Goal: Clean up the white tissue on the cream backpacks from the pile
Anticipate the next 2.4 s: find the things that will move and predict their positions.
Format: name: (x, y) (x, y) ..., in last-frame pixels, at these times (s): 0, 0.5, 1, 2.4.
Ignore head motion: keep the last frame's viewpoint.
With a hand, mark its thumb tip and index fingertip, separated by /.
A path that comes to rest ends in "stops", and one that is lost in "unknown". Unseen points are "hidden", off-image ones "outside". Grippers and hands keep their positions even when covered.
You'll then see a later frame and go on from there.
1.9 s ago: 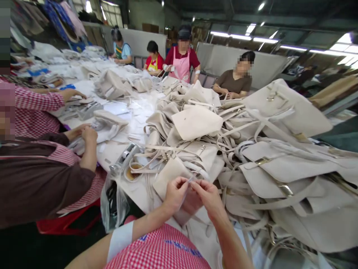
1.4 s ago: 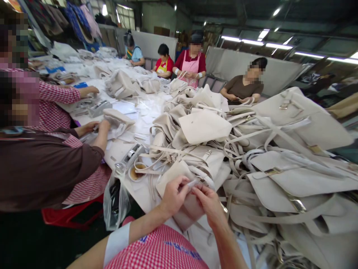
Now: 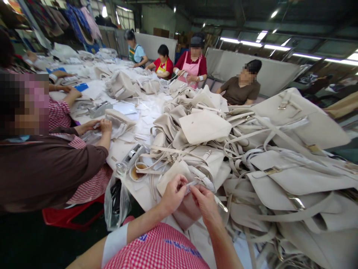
white tissue sheet: (190, 186) (182, 194) (183, 189) (188, 184)
left hand: (188, 187)/(188, 185) (190, 187)/(189, 185) (188, 184)/(179, 182) (182, 186)/(181, 184)
right hand: (189, 184)/(194, 195) (187, 187)/(187, 186) (188, 183)/(190, 184) (185, 190)/(183, 190)

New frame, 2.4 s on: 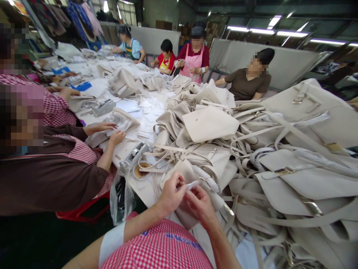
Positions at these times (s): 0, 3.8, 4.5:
cream backpack: (187, 193) (209, 154) (198, 154)
left hand: (185, 188)/(185, 185) (173, 162)/(174, 161) (192, 142)/(186, 139)
right hand: (188, 191)/(186, 191) (229, 174)/(224, 177) (217, 177)/(208, 172)

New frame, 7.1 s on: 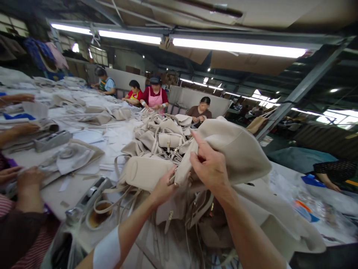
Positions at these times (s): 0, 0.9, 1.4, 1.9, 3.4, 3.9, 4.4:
cream backpack: (224, 157) (201, 197) (187, 253) (183, 261) (197, 226) hidden hidden
left hand: (178, 180)/(186, 164) (178, 230)/(174, 234) unknown
right hand: (194, 153)/(191, 133) (227, 197)/(230, 191) outside/(223, 264) (203, 254)/(199, 247) (257, 213)/(250, 213) unknown

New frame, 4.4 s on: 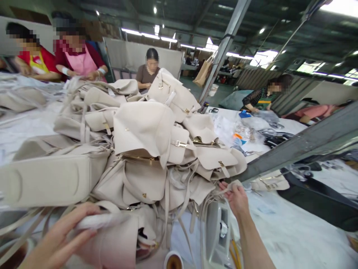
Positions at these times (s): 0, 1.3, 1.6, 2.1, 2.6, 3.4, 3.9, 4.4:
cream backpack: hidden outside outside outside outside outside outside (101, 263)
right hand: (231, 178)/(228, 184) (64, 268)/(72, 268) (71, 264)/outside outside/(84, 245) outside/(86, 241) outside/(74, 256) outside/(89, 244) outside

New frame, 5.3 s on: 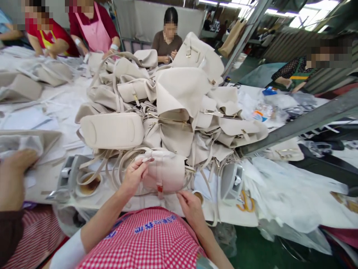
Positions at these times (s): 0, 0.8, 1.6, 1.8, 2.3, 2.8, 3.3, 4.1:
cream backpack: (163, 172) (167, 170) (167, 170) (167, 171) (166, 171) (162, 176) (156, 178) (153, 179)
white tissue sheet: (202, 185) (203, 177) (201, 183) (202, 182) (202, 182) (181, 176) (159, 180) (174, 181)
left hand: (150, 161)/(153, 161) (152, 161)/(153, 167) (152, 164)/(153, 165) (153, 166)/(153, 166) (152, 167)/(153, 166) (157, 182)/(158, 169) (150, 180)/(151, 179) (150, 184)/(150, 182)
right hand: (178, 196)/(175, 196) (204, 181)/(203, 177) (205, 179)/(203, 178) (206, 179)/(204, 179) (205, 178)/(204, 179) (187, 191)/(182, 189) (174, 182)/(173, 173) (196, 171)/(195, 177)

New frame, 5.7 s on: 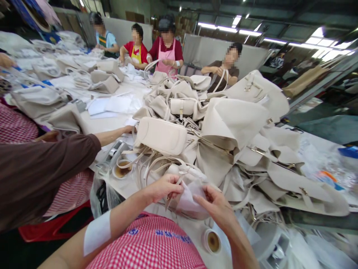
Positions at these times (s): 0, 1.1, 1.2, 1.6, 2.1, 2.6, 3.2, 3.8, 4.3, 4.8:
white tissue sheet: (191, 197) (176, 200) (175, 198) (174, 199) (174, 201) (176, 209) (185, 205) (200, 201) (198, 199) (187, 199)
left hand: (184, 192)/(182, 192) (172, 195)/(169, 185) (172, 195)/(167, 178) (171, 205)/(170, 198) (172, 199)/(171, 192) (169, 187)/(175, 183) (189, 185)/(184, 187) (196, 183)/(192, 183) (196, 183)/(193, 184) (191, 186)/(191, 186)

